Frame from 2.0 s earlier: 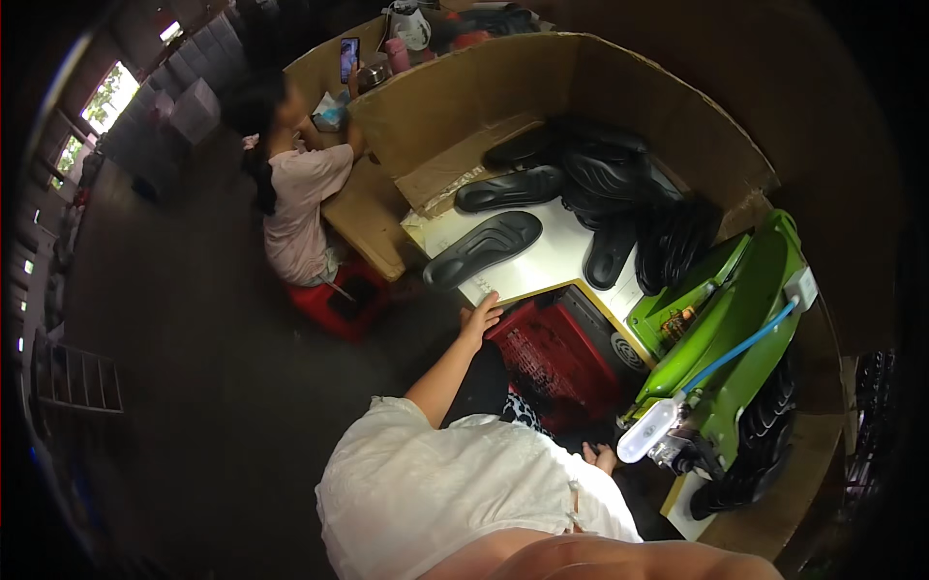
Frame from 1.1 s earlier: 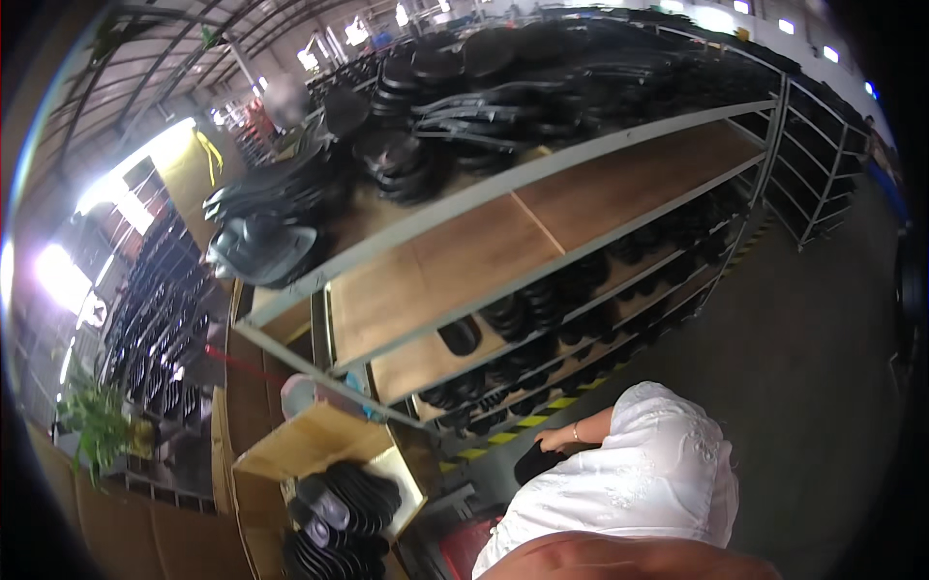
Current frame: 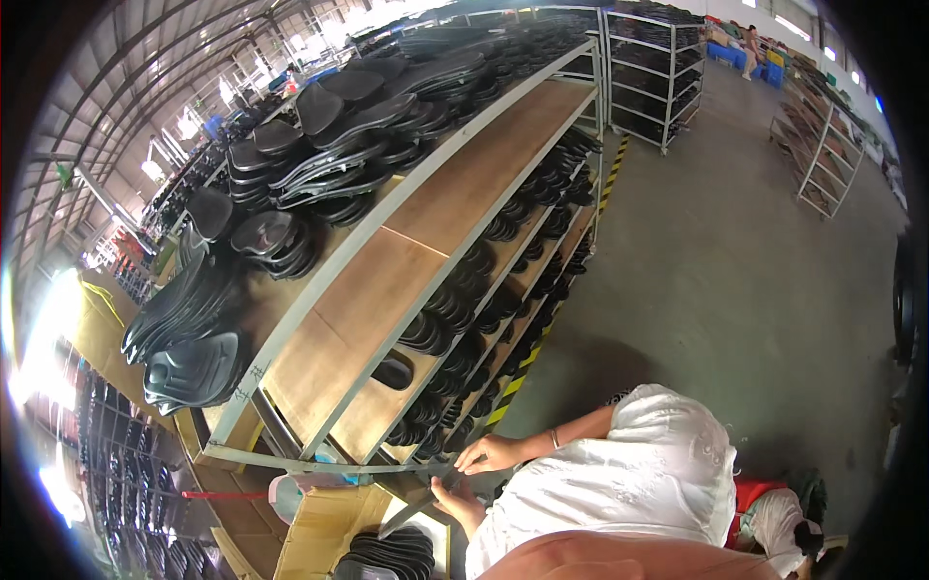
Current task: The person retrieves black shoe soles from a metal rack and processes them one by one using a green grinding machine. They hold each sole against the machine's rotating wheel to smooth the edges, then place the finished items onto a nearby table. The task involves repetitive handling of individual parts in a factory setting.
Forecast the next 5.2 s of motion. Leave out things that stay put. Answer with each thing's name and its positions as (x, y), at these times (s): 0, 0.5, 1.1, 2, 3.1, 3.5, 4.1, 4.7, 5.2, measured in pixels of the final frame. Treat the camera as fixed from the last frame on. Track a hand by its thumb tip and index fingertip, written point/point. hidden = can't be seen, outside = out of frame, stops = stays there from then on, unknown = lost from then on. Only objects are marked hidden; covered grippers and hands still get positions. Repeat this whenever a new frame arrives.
single black shoe sole: (418, 505) (390, 529) (368, 526) hidden hidden hidden hidden hidden hidden
stack of black shoe soles: (389, 557) (389, 557) (389, 557) outside outside outside outside outside outside
left hand: (434, 479)/(437, 474) (406, 500)/(403, 491) (394, 515)/(389, 523) outside outside outside outside outside outside
right hand: (469, 474)/(463, 470) (432, 492)/(434, 484) (445, 464)/(454, 462) (365, 556)/(358, 536) outside outside outside outside outside

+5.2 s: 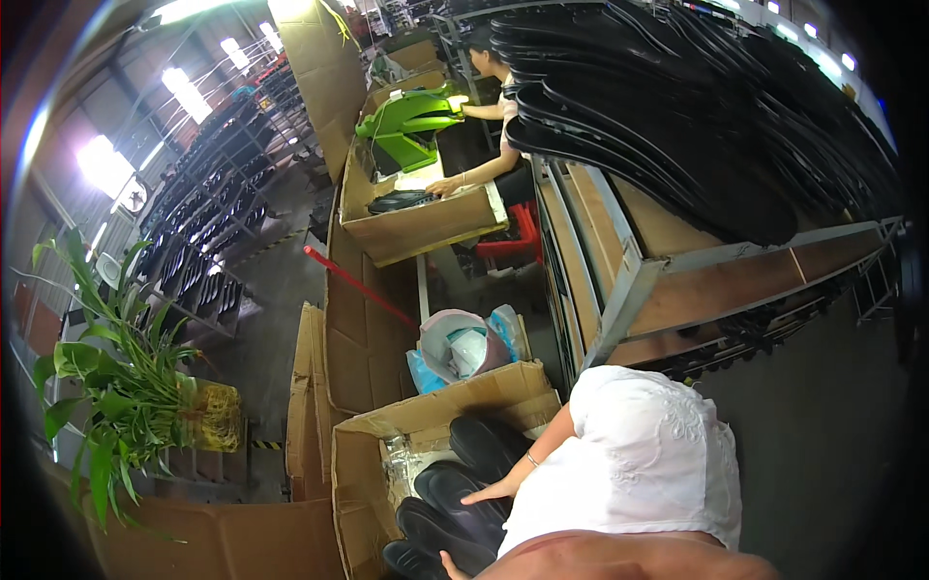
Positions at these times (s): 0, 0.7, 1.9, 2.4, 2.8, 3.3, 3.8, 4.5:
stack of black shoe soles: (450, 515) (456, 521) (497, 496) (638, 455) (781, 361) (786, 266) (776, 255) (799, 282)
left hand: (454, 519)/(450, 520) (463, 519)/(459, 518) (492, 523)/(488, 506) (580, 511)/(581, 481) (702, 408)/(695, 385) (738, 210)/(741, 221) (745, 189)/(740, 196) (624, 453)/(611, 443)
right hand: (464, 508)/(470, 519) (453, 506)/(458, 510) (552, 488)/(492, 433) (687, 488)/(659, 404) (787, 368)/(757, 314) (800, 206)/(778, 210) (785, 299)/(796, 252) (700, 381)/(695, 375)

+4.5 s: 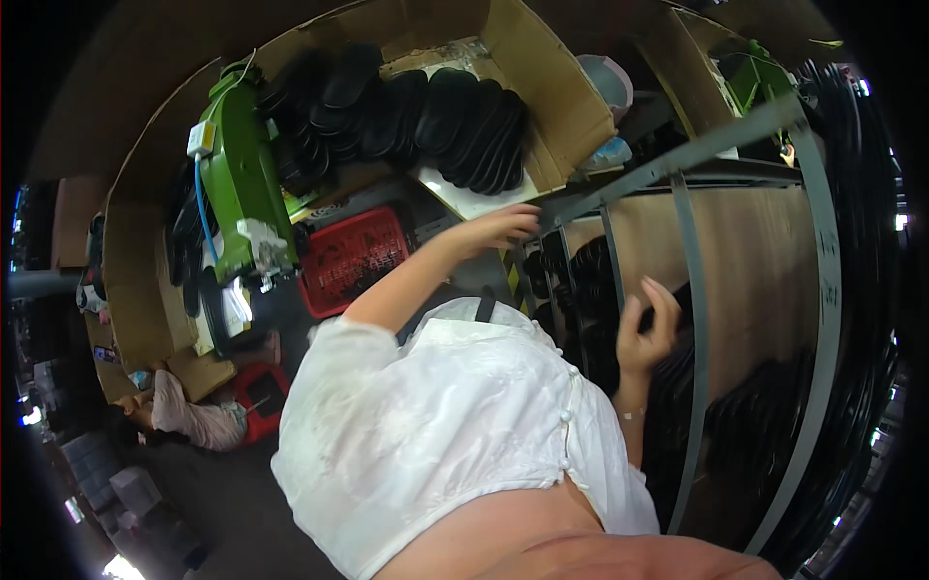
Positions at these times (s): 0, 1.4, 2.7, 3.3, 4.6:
stack of black shoe soles: (322, 94) (322, 94) (330, 83) (342, 79) (670, 354)
stack of black shoe soles: (450, 123) (436, 92) (440, 121) stops
left hand: (529, 229)/(531, 223) (296, 147)/(296, 170) (265, 89)/(304, 89) (286, 67)/(308, 68) (534, 349)/(579, 337)
right hand: (636, 296)/(647, 283) (475, 53)/(469, 58) (368, 42)/(364, 76) (365, 35)/(353, 59) (632, 494)/(692, 439)

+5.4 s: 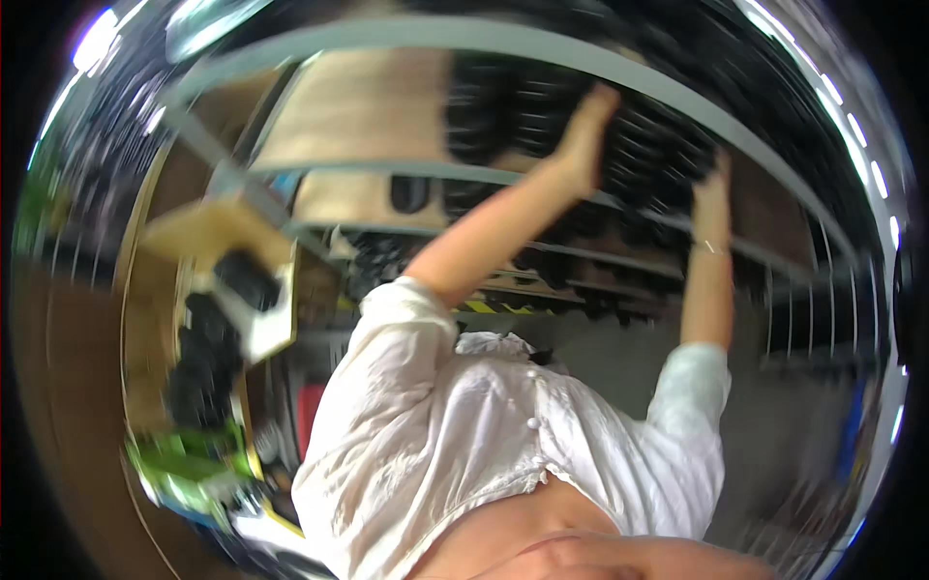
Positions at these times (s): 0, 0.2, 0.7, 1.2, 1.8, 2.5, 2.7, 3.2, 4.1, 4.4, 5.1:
stack of black shoe soles: (221, 312) (221, 312) (221, 312) (215, 323) (203, 328) (243, 341) (239, 344) (233, 323) (609, 353) (669, 336) (702, 230)
single black shoe sole: hidden hidden hidden hidden hidden hidden hidden hidden (592, 309) (641, 313) (677, 277)
left hand: (605, 89)/(636, 102) (621, 202)/(601, 164) (273, 384)/(287, 376) (213, 376)/(227, 364) (197, 346)/(211, 342) (243, 357)/(269, 373) (238, 372)/(253, 381) (237, 405)/(215, 405) (575, 405)/(569, 356) (643, 358)/(642, 323) (721, 187)/(725, 199)
right hand: (715, 135)/(695, 121) (724, 133)/(706, 120) (336, 262)/(328, 250) (249, 284)/(263, 269) (195, 308)/(207, 308) (232, 316)/(240, 328) (237, 332)/(241, 340) (264, 334)/(254, 335) (676, 418)/(659, 383) (729, 399)/(715, 380) (772, 226)/(756, 220)

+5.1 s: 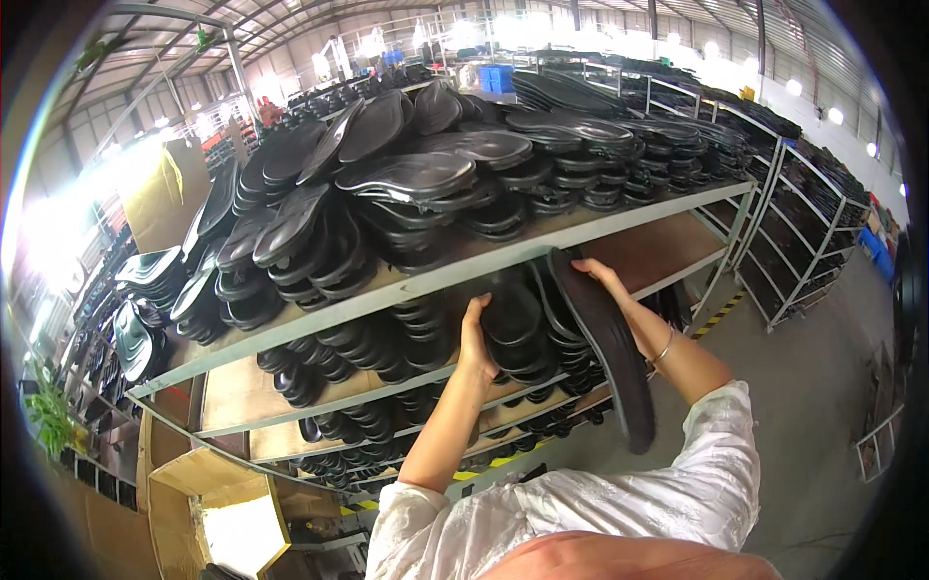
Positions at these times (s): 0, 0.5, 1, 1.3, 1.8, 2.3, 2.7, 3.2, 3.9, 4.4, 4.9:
stack of black shoe soles: (540, 322) (514, 314) (522, 298) (486, 295) stops
single black shoe sole: (610, 348) (569, 426) (531, 484) (511, 511) (511, 511) (518, 499) (513, 521) (589, 484) hidden hidden hidden
left hand: (491, 291)/(517, 290) (585, 355)/(586, 317) (546, 304)/(550, 285) (513, 469)/(515, 458) (467, 560)/(458, 533) (477, 560)/(462, 526) (480, 555)/(466, 520) (463, 557)/(452, 529) (429, 557)/(418, 561) outside outside
right hand: (587, 267)/(568, 277) (558, 259)/(540, 266) (560, 246)/(557, 237) (583, 451)/(584, 440) outside (528, 506)/(529, 505) (503, 503)/(504, 500) (585, 497)/(591, 495) (540, 341)/(529, 318) (343, 449)/(332, 436) (277, 571)/(277, 565)

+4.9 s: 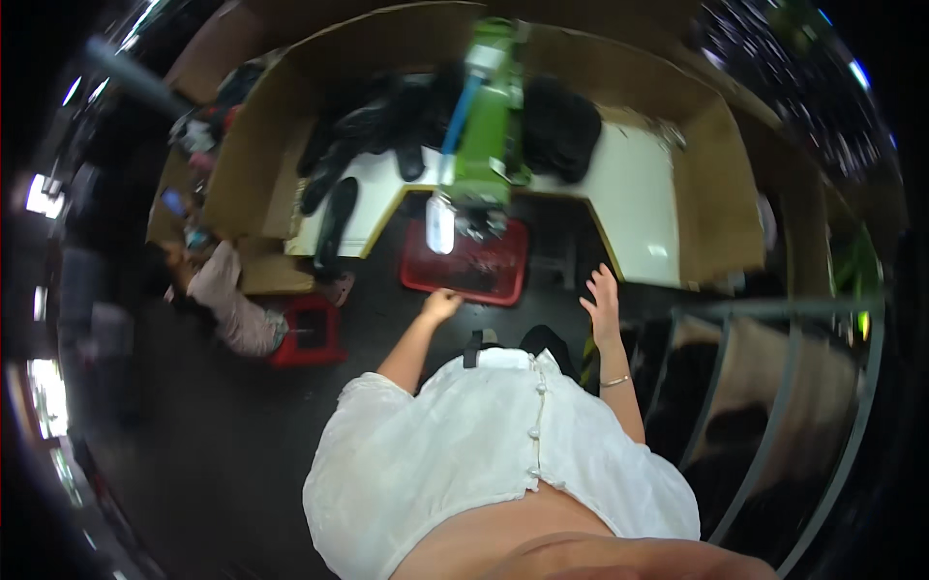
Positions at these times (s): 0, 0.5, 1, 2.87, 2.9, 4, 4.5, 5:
stack of black shoe soles: (559, 130) (560, 128) (571, 117) outside outside outside outside outside
left hand: (462, 298)/(456, 294) (543, 215)/(536, 221) (546, 128)/(551, 144) outside outside outside outside (492, 371)/(488, 372)
right hand: (604, 282)/(605, 267) (598, 128)/(581, 136) (601, 118)/(582, 126) outside outside outside outside outside

